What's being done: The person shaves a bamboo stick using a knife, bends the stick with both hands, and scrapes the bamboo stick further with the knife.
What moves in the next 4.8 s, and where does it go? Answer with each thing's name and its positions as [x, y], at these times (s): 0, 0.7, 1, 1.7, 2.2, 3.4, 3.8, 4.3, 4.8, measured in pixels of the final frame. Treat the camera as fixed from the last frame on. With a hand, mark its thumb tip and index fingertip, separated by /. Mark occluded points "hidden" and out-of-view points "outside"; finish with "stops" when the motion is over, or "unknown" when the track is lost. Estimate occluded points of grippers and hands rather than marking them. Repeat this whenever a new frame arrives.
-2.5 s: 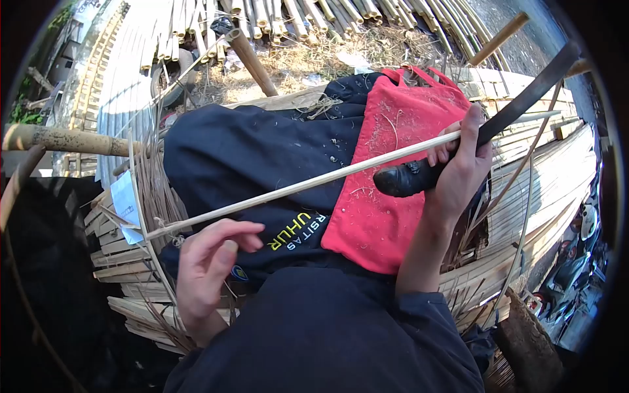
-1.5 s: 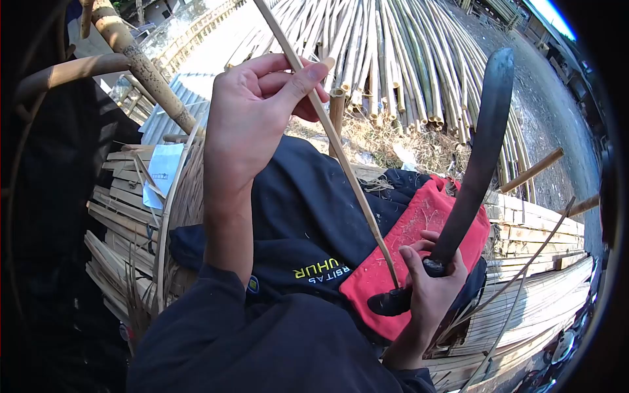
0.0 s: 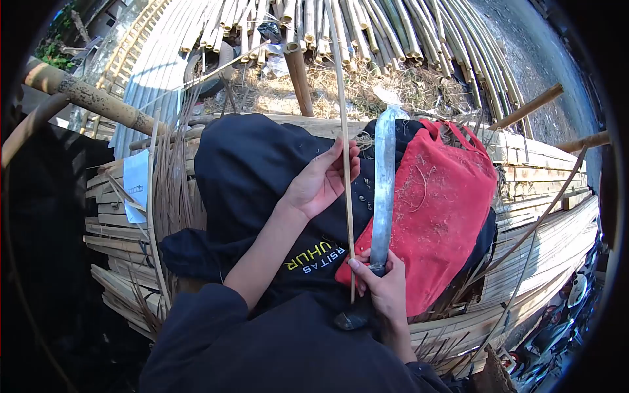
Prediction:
thin bamboo stick: [344, 128] [375, 166] [390, 151] [442, 155] [456, 178] [429, 207] [446, 200] [475, 217] [418, 238]
large knife with black handle: [382, 206] [406, 212] [413, 205] [439, 225] [437, 226] [484, 162] [496, 171] [438, 215] [422, 211]
left hand: [335, 141]/[352, 144] [371, 223]/[378, 214] [378, 222]/[384, 212] [371, 237]/[381, 228] [364, 250]/[379, 244] [411, 237]/[415, 232] [394, 242]/[397, 258] [426, 244]/[410, 254] [347, 269]/[334, 279]
right hand: [353, 259]/[361, 256] [372, 250]/[379, 247] [393, 241]/[389, 246] [430, 276]/[448, 280] [426, 275]/[440, 288] [438, 180]/[450, 171] [459, 192]/[458, 198] [448, 261]/[459, 274] [441, 259]/[453, 266]

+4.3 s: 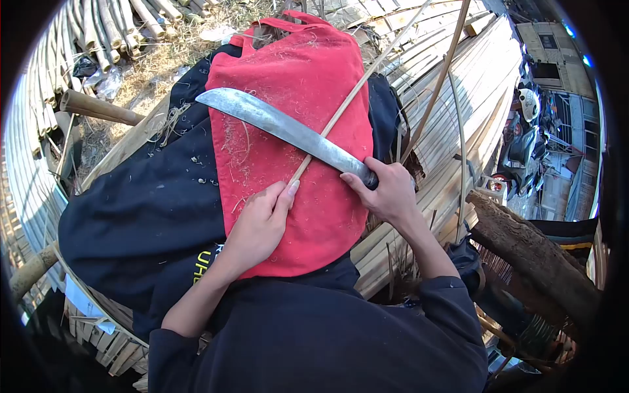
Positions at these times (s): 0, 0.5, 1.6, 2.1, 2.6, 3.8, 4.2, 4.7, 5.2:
thin bamboo stick: [342, 108] [293, 171] [286, 171] [291, 169] [266, 236] [284, 180] [295, 170] [287, 182] [271, 205]
large knife with black handle: [295, 133] [276, 139] [290, 112] [274, 134] [266, 165] [281, 128] [277, 131] [274, 124] [296, 104]
left hand: [293, 186]/[284, 207] [234, 268]/[231, 285] [275, 189]/[266, 210] [283, 179]/[274, 214] [251, 273]/[251, 299] [255, 219]/[254, 249] [276, 194]/[263, 228] [250, 253]/[244, 256] [217, 289]/[222, 277]
right hand: [342, 179]/[371, 180] [334, 178]/[360, 172] [337, 156]/[362, 159] [325, 167]/[360, 160] [325, 171]/[357, 161] [329, 167]/[362, 168] [327, 171]/[361, 168] [331, 166]/[349, 159] [330, 158]/[355, 166]

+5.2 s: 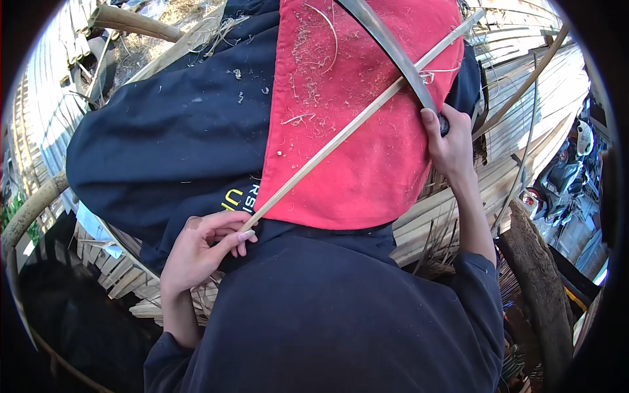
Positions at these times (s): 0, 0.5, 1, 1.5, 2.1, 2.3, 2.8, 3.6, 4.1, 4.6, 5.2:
thin bamboo stick: [332, 145] [372, 110] [350, 135] [349, 148] [334, 155] [331, 157] [384, 111] [332, 157] [361, 126] [334, 157] [353, 151]
large knife with black handle: [385, 39] [349, 66] [339, 81] [342, 68] [360, 48] [360, 47] [347, 76] [336, 74] [339, 106] [332, 112] [339, 77]
left hand: [244, 233]/[254, 219] [346, 139]/[355, 130] [297, 191]/[305, 188] [252, 263]/[260, 260] [242, 252]/[239, 253] [282, 217]/[278, 221] [377, 120]/[378, 141] [272, 210]/[255, 242] [365, 120]/[344, 149] [298, 187]/[278, 218] [328, 181]/[315, 204]
right hand: [414, 110]/[434, 128] [404, 127]/[438, 134] [401, 130]/[435, 127] [405, 127]/[437, 129] [415, 118]/[437, 125] [416, 115]/[438, 124] [406, 128]/[441, 130] [406, 125]/[432, 121] [402, 135]/[442, 123] [397, 139]/[436, 122] [403, 131]/[441, 129]

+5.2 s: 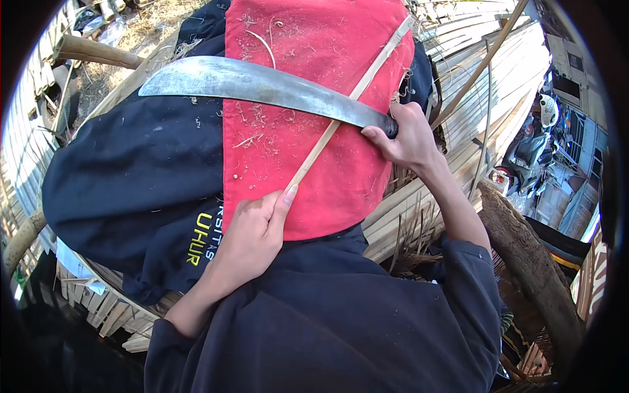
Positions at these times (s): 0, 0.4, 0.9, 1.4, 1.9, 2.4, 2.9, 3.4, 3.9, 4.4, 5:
thin bamboo stick: [309, 162] [325, 133] [292, 177] [273, 205] [321, 166] [306, 162] [340, 126] [356, 82] [318, 116] [283, 157] [265, 166]
large knife with black handle: [290, 91] [287, 104] [284, 107] [342, 38] [338, 39] [357, 38] [299, 82] [290, 80] [288, 73] [294, 74] [324, 26]
left hand: [288, 194]/[280, 217] [316, 143]/[307, 169] [245, 243]/[238, 270] [228, 282]/[225, 292] [287, 205]/[285, 215] [213, 264]/[213, 264] [333, 135]/[320, 145] [325, 110]/[318, 117] [262, 175]/[265, 172] [188, 278]/[187, 276] [166, 296]/[153, 289]
right hand: [356, 135]/[394, 127] [351, 135]/[392, 122] [352, 138]/[388, 125] [379, 110]/[388, 121] [376, 100]/[391, 113] [381, 92]/[388, 112] [356, 135]/[395, 139] [351, 123]/[397, 126] [348, 116]/[394, 126] [357, 118]/[397, 124] [375, 97]/[395, 122]

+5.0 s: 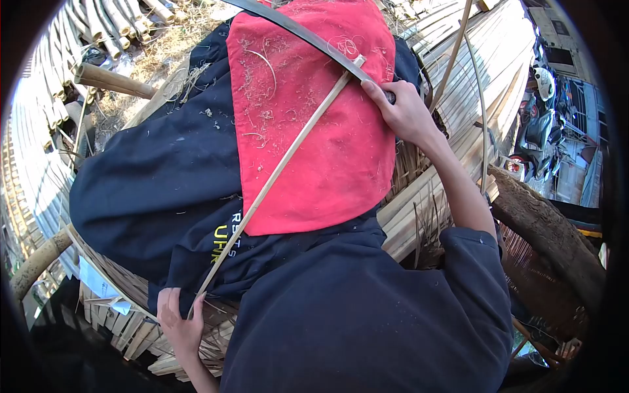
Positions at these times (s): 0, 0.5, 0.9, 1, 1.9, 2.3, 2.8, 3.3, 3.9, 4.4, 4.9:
thin bamboo stick: [279, 169] [296, 148] [290, 157] [290, 157] [314, 140] [306, 153] [321, 138] [317, 142] [291, 184] [317, 137] [304, 156]
large knife with black handle: [310, 37] [324, 45] [339, 54] [340, 55] [298, 108] [295, 82] [298, 103] [296, 104] [310, 49] [296, 92] [289, 99]
left hand: [190, 298]/[177, 290] [294, 162]/[294, 160] [265, 143]/[271, 141] [274, 145]/[274, 141] [306, 156]/[312, 167] [300, 169]/[300, 163] [314, 157]/[313, 152] [306, 161]/[308, 161] [277, 212]/[281, 212] [309, 154]/[310, 151] [297, 173]/[295, 172]
right hand: [363, 87]/[388, 109] [366, 85]/[385, 108] [363, 87]/[383, 107] [363, 87]/[383, 107] [356, 126]/[389, 114] [356, 117]/[386, 111] [358, 119]/[391, 108] [352, 115]/[385, 103] [361, 97]/[370, 97] [356, 112]/[387, 103] [347, 114]/[381, 104]

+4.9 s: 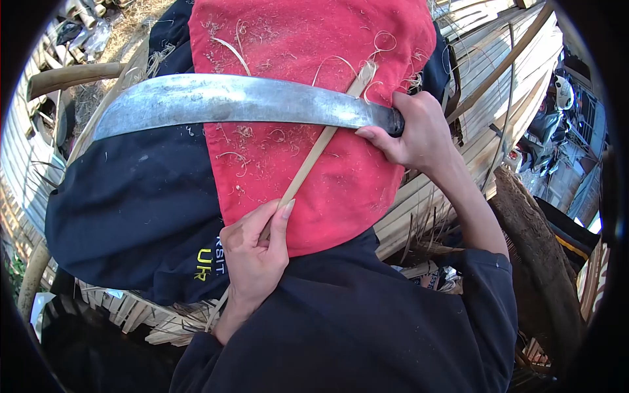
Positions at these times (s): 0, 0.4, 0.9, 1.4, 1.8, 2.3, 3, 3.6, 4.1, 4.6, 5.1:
thin bamboo stick: [292, 191] [284, 231] [317, 146] [300, 188] [260, 225] [293, 203] [304, 191] [308, 184] [308, 183] [293, 197] [326, 163]
large knife with black handle: [275, 100] [320, 40] [296, 62] [277, 116] [297, 40] [336, 45] [354, 51] [386, 61] [384, 58] [380, 55] [291, 54]
left hand: [282, 210]/[281, 203] [272, 252]/[273, 245] [303, 167]/[301, 150] [291, 203]/[286, 189] [256, 245]/[255, 234] [285, 222]/[294, 227] [293, 201]/[295, 227] [292, 194]/[291, 224] [291, 191]/[286, 224] [286, 214]/[290, 222] [314, 178]/[307, 199]
right hand: [354, 133]/[400, 119] [375, 108]/[397, 112] [364, 120]/[406, 120] [352, 145]/[400, 128] [369, 113]/[394, 116] [376, 107]/[392, 111] [379, 105]/[389, 106] [390, 101]/[397, 111] [390, 103]/[394, 108] [390, 103]/[395, 110] [372, 129]/[404, 121]

